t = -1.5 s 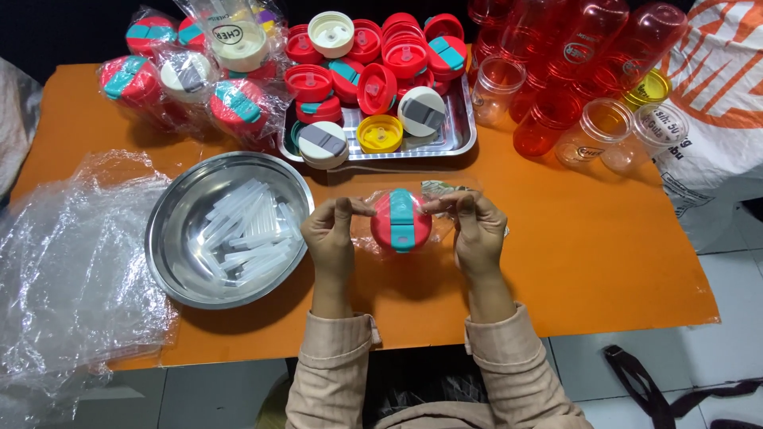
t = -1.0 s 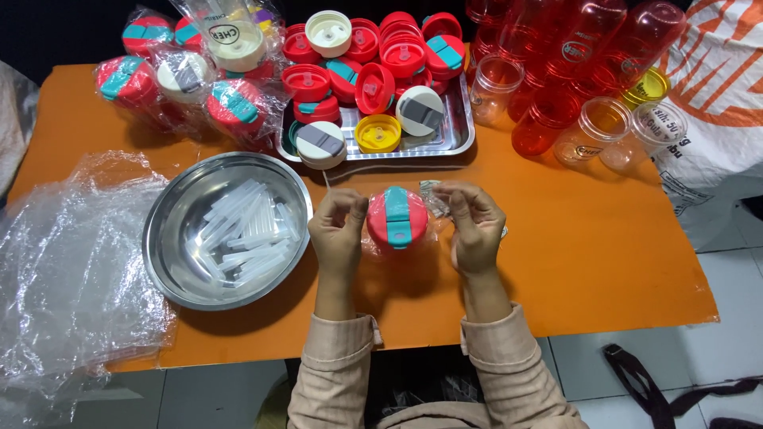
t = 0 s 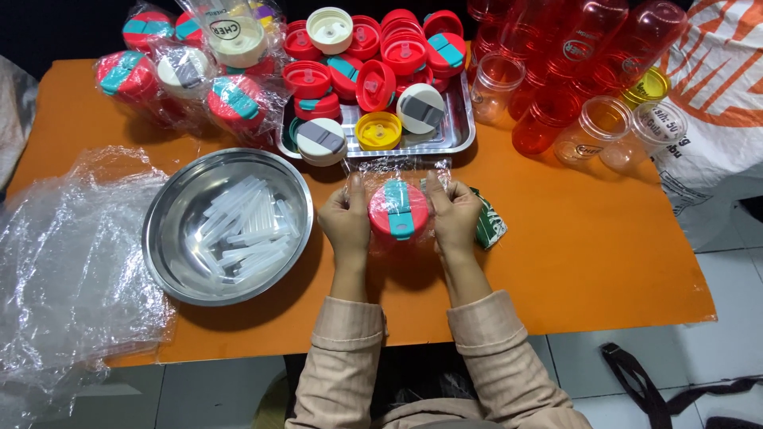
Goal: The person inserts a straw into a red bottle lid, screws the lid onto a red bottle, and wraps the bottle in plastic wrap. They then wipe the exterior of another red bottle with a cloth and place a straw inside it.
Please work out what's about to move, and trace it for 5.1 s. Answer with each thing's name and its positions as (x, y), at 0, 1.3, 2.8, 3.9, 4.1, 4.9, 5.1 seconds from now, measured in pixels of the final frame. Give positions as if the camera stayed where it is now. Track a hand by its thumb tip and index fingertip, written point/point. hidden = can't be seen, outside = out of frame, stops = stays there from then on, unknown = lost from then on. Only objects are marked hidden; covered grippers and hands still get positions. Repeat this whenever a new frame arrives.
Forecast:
plastic-wrapped red bottle with red and teal lid: (399, 214) (397, 221) (395, 193) (392, 199) (393, 203) (364, 196) (292, 170)
left hand: (359, 180)/(359, 210) (360, 201)/(362, 206) (362, 178)/(390, 194) (375, 202)/(367, 191) (372, 203)/(367, 191) (373, 241)/(331, 185) (316, 212)/(252, 167)
right hand: (431, 172)/(440, 202) (436, 198)/(430, 184) (380, 211)/(422, 171) (406, 215)/(429, 180) (399, 222)/(430, 181) (386, 213)/(405, 201) (319, 198)/(341, 172)

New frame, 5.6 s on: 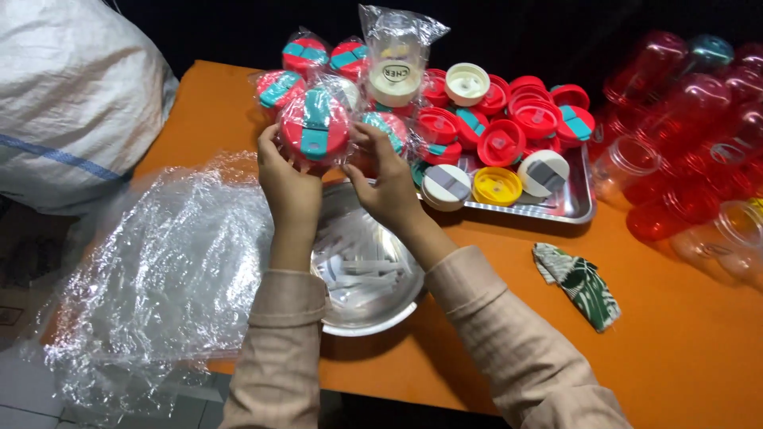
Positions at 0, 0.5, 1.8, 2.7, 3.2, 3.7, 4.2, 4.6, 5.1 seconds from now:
plastic-wrapped red bottle with red and teal lid: (315, 129) (325, 144) stops
open translucent red bottle: (670, 212) (670, 212) (670, 212) (670, 212) (670, 212) (670, 212) (644, 217) (577, 196) (526, 220)
green and white patterned cloth: (578, 284) (578, 284) (578, 284) (578, 284) (578, 284) (578, 284) (578, 284) (578, 284) (534, 273)
left hand: (332, 162)/(280, 125) (320, 174)/(301, 145) (317, 199)/(289, 183) (488, 247)/(469, 208) (636, 246)/(614, 218) (680, 224)/(645, 192) (661, 252)/(615, 198) (566, 206)/(551, 183) (496, 206)/(528, 199)
right hand: (340, 165)/(354, 120) (344, 173)/(350, 143) (393, 219)/(395, 184) (518, 269)/(516, 257) (626, 256)/(658, 242) (615, 251)/(651, 242) (637, 250)/(663, 235) (625, 260)/(636, 238) (544, 283)/(539, 271)

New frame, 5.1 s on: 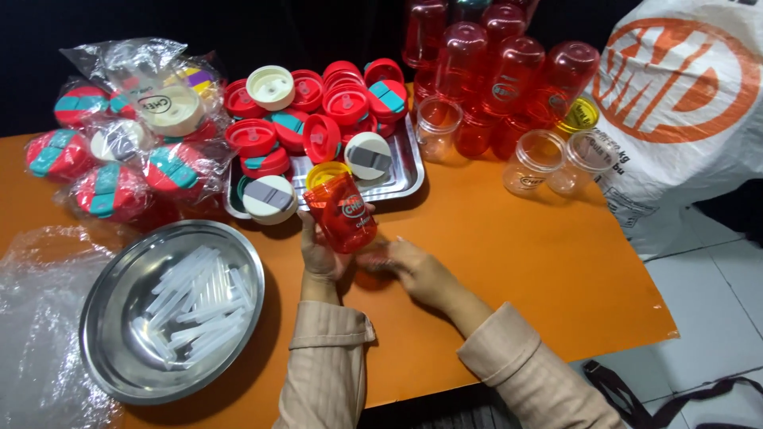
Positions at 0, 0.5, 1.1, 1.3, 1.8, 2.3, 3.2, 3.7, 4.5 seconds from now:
open translucent red bottle: (341, 212) (350, 233) (341, 228) (338, 221) (339, 222) (339, 221) (324, 235) (328, 234) (331, 227)
green and white patterned cloth: (377, 256) (356, 201) (342, 205) (320, 231) (315, 239) (325, 225) (340, 232) (343, 233) (319, 233)
left hand: (302, 209)/(342, 190) (325, 210)/(357, 200) (307, 206)/(349, 195) (305, 222)/(351, 207) (298, 217)/(346, 199) (310, 217)/(346, 209) (293, 215)/(328, 195) (289, 217)/(328, 194) (305, 218)/(344, 206)
right hand: (380, 265)/(374, 255) (357, 236)/(343, 208) (341, 261)/(332, 219) (319, 292)/(310, 251) (314, 299)/(303, 263) (320, 283)/(310, 246) (336, 266)/(326, 219) (342, 249)/(328, 216) (323, 284)/(309, 257)

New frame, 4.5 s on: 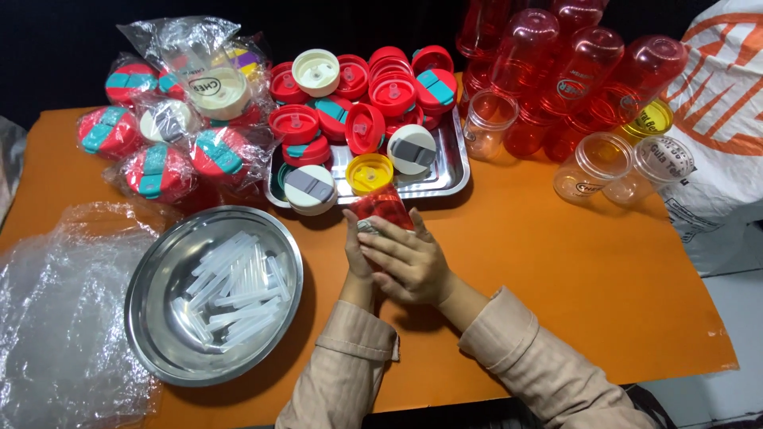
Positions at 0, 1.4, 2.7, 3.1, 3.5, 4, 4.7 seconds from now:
open translucent red bottle: (384, 223) (367, 222) (373, 227) (374, 229) (379, 233) (385, 232) (373, 228)
green and white patterned cloth: (367, 226) (389, 217) (385, 217) (391, 218) (407, 238) (411, 238) (400, 244)
left hand: (357, 211)/(397, 201) (326, 210)/(373, 184) (338, 203)/(384, 192) (329, 206)/(380, 190) (332, 209)/(382, 190) (333, 213)/(384, 194) (327, 216)/(384, 188)
right hand: (372, 281)/(358, 251) (389, 273)/(380, 227) (389, 281)/(369, 233) (392, 285)/(379, 228) (398, 276)/(391, 216) (404, 278)/(397, 214) (372, 284)/(397, 223)

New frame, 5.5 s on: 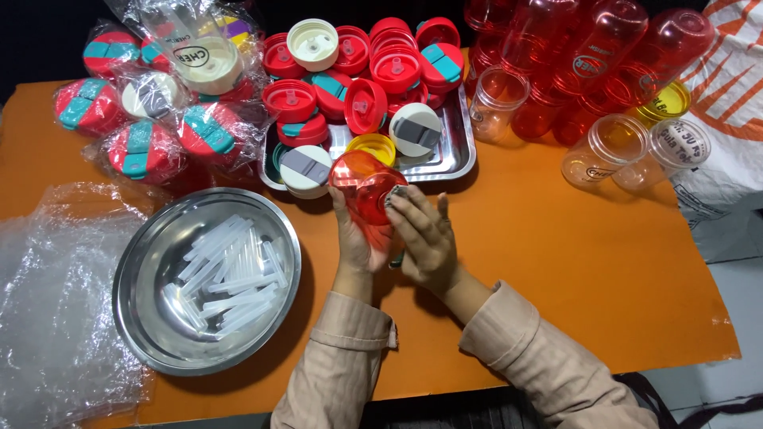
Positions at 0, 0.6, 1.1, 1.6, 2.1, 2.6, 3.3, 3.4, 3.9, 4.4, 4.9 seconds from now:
open translucent red bottle: (367, 188) (399, 188) (379, 186) (376, 196) (399, 204) (397, 201) (395, 206) (404, 207) (399, 217) (402, 211) (393, 218)
green and white patterned cloth: (395, 203) (400, 197) (376, 212) (414, 210) (424, 201) (409, 205) (423, 205) (426, 205) (421, 206) (413, 210) (423, 202)
left hand: (331, 182)/(370, 174) (379, 192)/(394, 187) (361, 204)/(395, 185) (348, 194)/(368, 169) (408, 210)/(388, 179) (404, 234)/(371, 178) (372, 211)/(379, 179) (390, 211)/(397, 174) (385, 203)/(404, 187) (389, 207)/(396, 179) (359, 203)/(372, 178)
right hand: (414, 232)/(385, 209) (394, 244)/(380, 215) (380, 261)/(363, 233) (423, 221)/(406, 195) (427, 214)/(422, 188) (408, 216)/(405, 193) (434, 216)/(422, 194) (433, 221)/(423, 198) (428, 234)/(414, 213) (420, 239)/(405, 220) (425, 238)/(419, 209)

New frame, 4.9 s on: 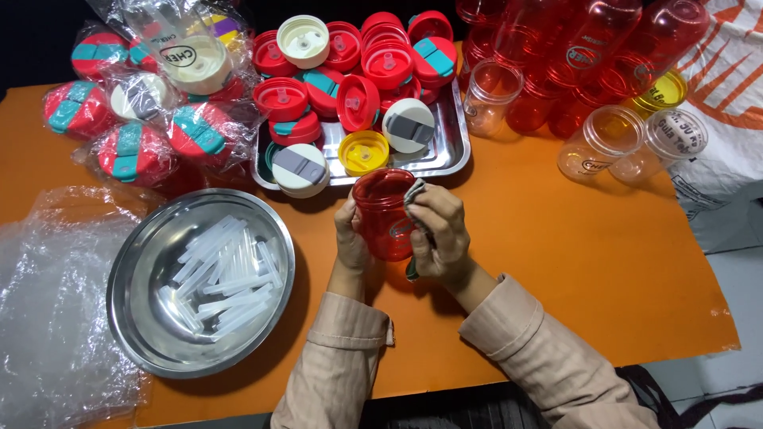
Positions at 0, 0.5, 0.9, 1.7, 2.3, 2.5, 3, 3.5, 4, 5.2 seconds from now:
open translucent red bottle: (386, 214) (388, 216) (391, 214) (390, 211) (390, 210) (390, 214) (385, 207) (380, 200) (385, 206) (381, 208)
green and white patterned cloth: (414, 198) (406, 200) (426, 199) (412, 189) (401, 199) (422, 201) (405, 199) (395, 200) (416, 199) (399, 263)
left hand: (352, 200)/(365, 175) (361, 201)/(396, 175) (368, 198)/(389, 170) (383, 201)/(385, 172) (400, 214)/(387, 175) (389, 216)/(384, 170) (367, 191)/(383, 160) (345, 200)/(364, 168) (355, 187)/(375, 167) (349, 214)/(366, 154)
right hand: (416, 235)/(410, 206) (415, 230)/(401, 203) (431, 198)/(431, 181) (423, 196)/(413, 188) (402, 220)/(398, 204) (420, 212)/(419, 184) (400, 237)/(406, 191) (371, 259)/(399, 189) (375, 261)/(421, 182) (429, 224)/(386, 191)

